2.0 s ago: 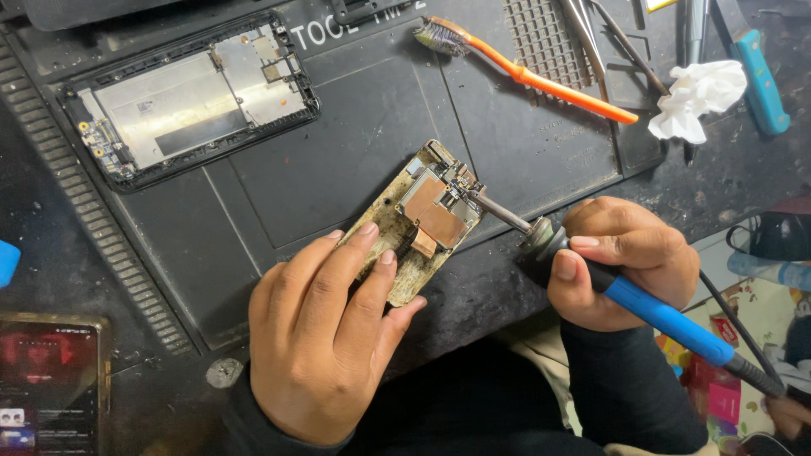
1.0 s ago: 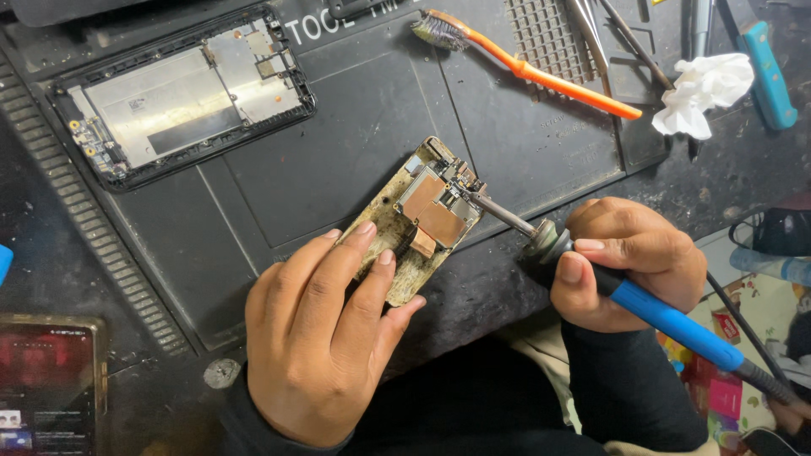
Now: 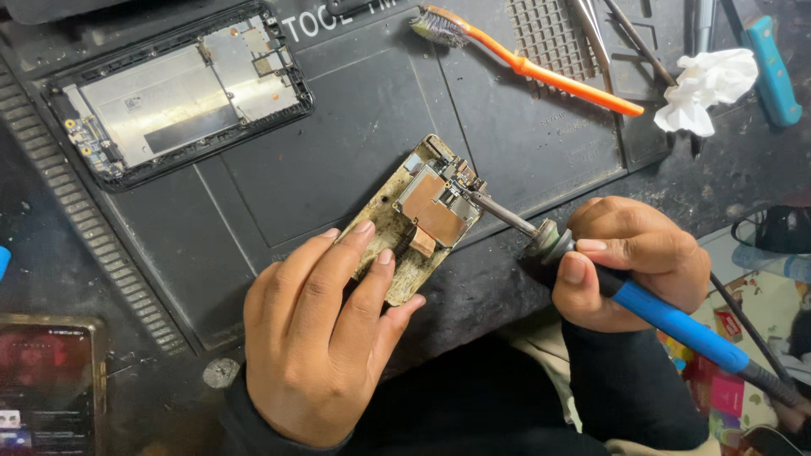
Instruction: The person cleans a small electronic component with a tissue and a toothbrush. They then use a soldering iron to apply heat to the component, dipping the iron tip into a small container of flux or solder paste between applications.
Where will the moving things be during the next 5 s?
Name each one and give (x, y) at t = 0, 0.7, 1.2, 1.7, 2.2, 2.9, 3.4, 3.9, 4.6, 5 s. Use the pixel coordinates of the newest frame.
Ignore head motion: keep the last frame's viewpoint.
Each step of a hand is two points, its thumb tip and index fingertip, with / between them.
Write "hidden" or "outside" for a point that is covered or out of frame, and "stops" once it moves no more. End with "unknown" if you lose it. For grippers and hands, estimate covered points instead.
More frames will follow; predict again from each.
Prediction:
blue-handled soldering iron: (623, 290) (704, 263) outside (792, 335) outside (616, 278) (615, 273) (611, 266) stops
circuit board in metal holder: (412, 220) (405, 215) (379, 213) (397, 219) (388, 210) (413, 232) (395, 220) stops
left hand: (418, 285)/(384, 261) (400, 294)/(366, 243) (368, 276)/(329, 238) (384, 280)/(347, 249) (381, 273)/(338, 230) (414, 303)/(374, 267) (396, 299)/(367, 257) stops
right hand: (569, 252)/(591, 247) (692, 226)/(695, 225) outside outside/(757, 300) outside (567, 243)/(585, 237) (573, 236)/(592, 237) (563, 226)/(586, 229) (568, 224)/(592, 228) (568, 228)/(595, 231)

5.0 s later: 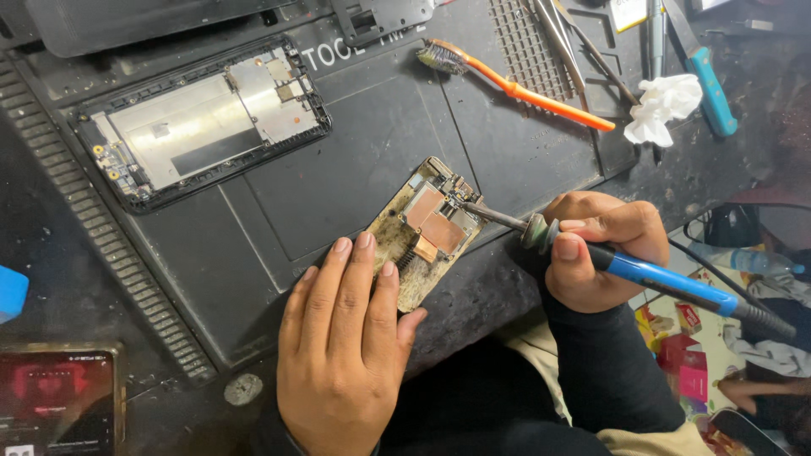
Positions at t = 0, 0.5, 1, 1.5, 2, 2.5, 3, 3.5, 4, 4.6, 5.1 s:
blue-handled soldering iron: (604, 260) (607, 262) (608, 263) (610, 263) (612, 264) (613, 264) (612, 263) (610, 265) (666, 279) (779, 316) outside
circuit board in metal holder: (414, 234) (415, 234) (415, 233) (416, 233) (419, 232) (419, 231) (418, 232) (418, 233) (436, 233) (443, 244) (452, 241)
right hand: (567, 232)/(587, 234) (564, 232)/(587, 236) (562, 230)/(588, 236) (565, 232)/(585, 237) (566, 231)/(589, 237) (567, 230)/(590, 237) (567, 229)/(592, 239) (568, 232)/(589, 239) (636, 247)/(652, 242) (799, 325)/(760, 287) outside

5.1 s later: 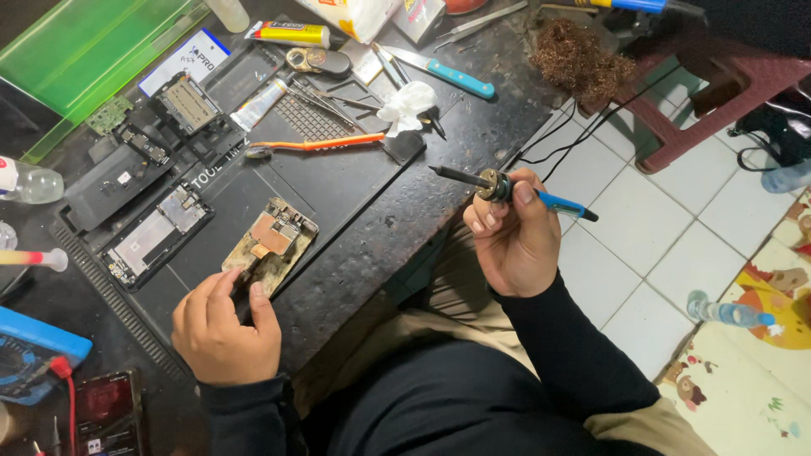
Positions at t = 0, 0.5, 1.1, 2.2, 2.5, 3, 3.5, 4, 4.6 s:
blue-handled soldering iron: (522, 194) (499, 192) (333, 218) (336, 224) stops
circuit board in metal holder: (269, 248) (265, 251) (240, 259) stops
right hand: (520, 190)/(513, 184) (500, 188)/(488, 176) (303, 207)/(329, 207) (314, 211)/(338, 212) stops

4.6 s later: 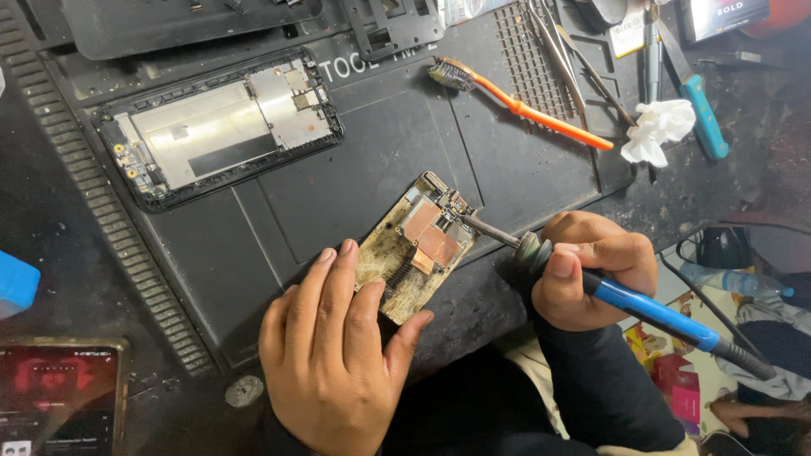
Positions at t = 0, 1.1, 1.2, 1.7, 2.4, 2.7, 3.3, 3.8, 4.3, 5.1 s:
blue-handled soldering iron: (593, 286) (597, 289) (594, 290) (593, 290) (588, 289) (588, 290) (588, 290) (611, 293) (740, 341) outside
circuit board in metal holder: (411, 248) (408, 249) (407, 250) (407, 250) (407, 250) (408, 248) (407, 247) (408, 248) (408, 235) (392, 211)
left hand: (430, 314)/(375, 289) (433, 317)/(376, 290) (433, 315)/(377, 290) (433, 316)/(377, 290) (433, 319)/(376, 292) (436, 319)/(379, 290) (435, 313)/(380, 290) (437, 318)/(378, 290) (429, 311)/(384, 279) outside/(776, 436)
right hand: (564, 249)/(584, 260) (569, 253)/(585, 263) (564, 255)/(580, 264) (564, 252)/(577, 263) (555, 254)/(571, 263) (552, 254)/(567, 259) (551, 254)/(569, 259) (584, 255)/(598, 264) (728, 328)/(720, 313) outside

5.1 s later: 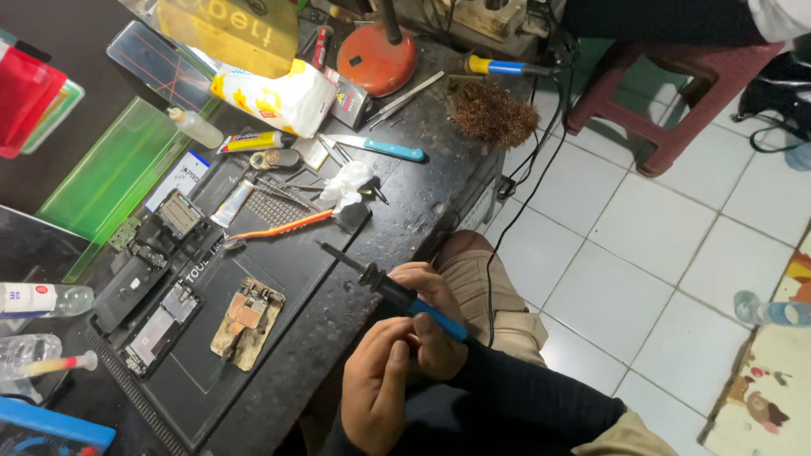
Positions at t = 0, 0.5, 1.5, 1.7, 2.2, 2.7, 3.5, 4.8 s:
blue-handled soldering iron: (400, 296) (470, 234) (460, 219) (420, 210) (346, 245) (346, 248) (348, 239) (388, 238)
small solder paste jar: hidden hidden (368, 120) (349, 217) (300, 269) (303, 270) (300, 264) (356, 251)
small round jar lid: hidden hidden (365, 119) (344, 218) (295, 270) (289, 273) (279, 271) (302, 252)
left hand: (398, 341)/(424, 330) (382, 110)/(384, 90) (380, 128)/(370, 107) (362, 222)/(346, 206) (300, 279)/(289, 261) (296, 278)/(293, 275) (284, 283)/(275, 253) (304, 265)/(296, 254)
right hand: (424, 315)/(397, 283) (481, 257)/(476, 218) (447, 246)/(451, 224) (373, 246)/(394, 235) (310, 282)/(331, 263) (316, 287)/(337, 266) (317, 278)/(341, 254) (356, 259)/(371, 247)

